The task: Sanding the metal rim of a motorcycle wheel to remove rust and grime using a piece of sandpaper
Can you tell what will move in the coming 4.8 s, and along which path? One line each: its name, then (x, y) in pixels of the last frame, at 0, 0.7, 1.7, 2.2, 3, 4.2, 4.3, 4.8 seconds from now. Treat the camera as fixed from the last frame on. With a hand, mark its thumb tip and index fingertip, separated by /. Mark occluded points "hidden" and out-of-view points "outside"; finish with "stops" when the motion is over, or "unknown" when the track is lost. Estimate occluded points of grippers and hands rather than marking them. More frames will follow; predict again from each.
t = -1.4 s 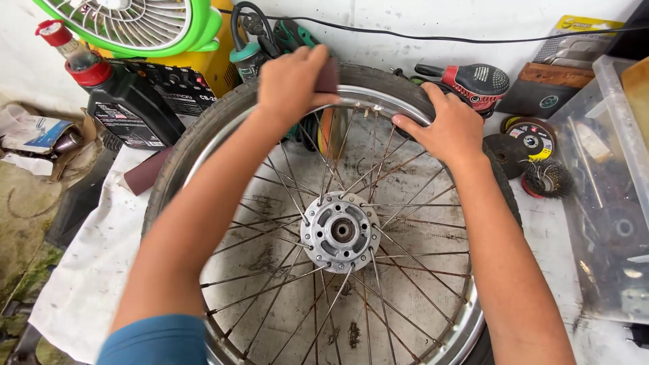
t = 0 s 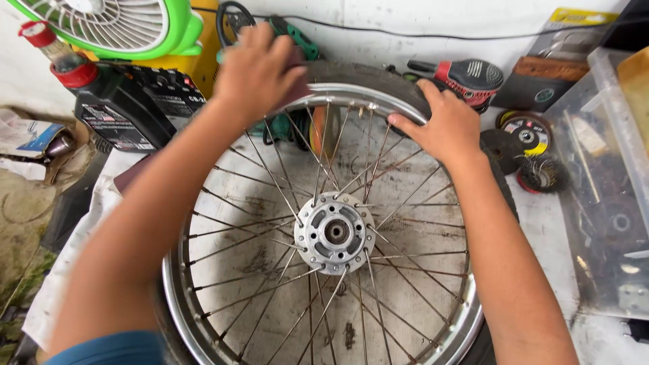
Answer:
maroon folded sandpaper sheet: (292, 77) (272, 88) (339, 77) (301, 67) (137, 133) (299, 125) (282, 121) (251, 110)
left hand: (305, 68)/(278, 51) (286, 79)/(258, 59) (362, 85)/(336, 51) (320, 83)/(300, 37) (170, 105)/(129, 98) (168, 140)/(191, 120) (170, 144)/(190, 126) (175, 144)/(188, 126)
right hand: (389, 117)/(418, 82) (389, 116)/(418, 81) (389, 119)/(416, 87) (389, 120)/(418, 86) (349, 106)/(375, 62) (289, 117)/(311, 119) (273, 111)/(296, 110) (254, 95)/(265, 101)

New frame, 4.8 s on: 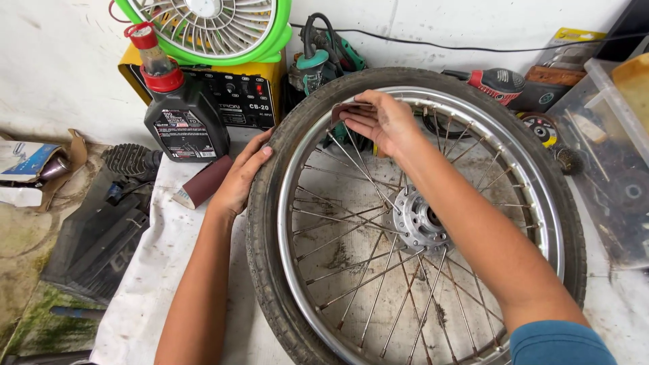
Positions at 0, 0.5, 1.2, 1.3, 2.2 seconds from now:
maroon folded sandpaper sheet: (348, 112) (344, 125) (334, 137) (330, 138) (344, 122)
right hand: (358, 97)/(358, 103) (350, 113)/(356, 109) (338, 116)/(349, 116) (336, 119)/(344, 120) (353, 108)/(357, 108)

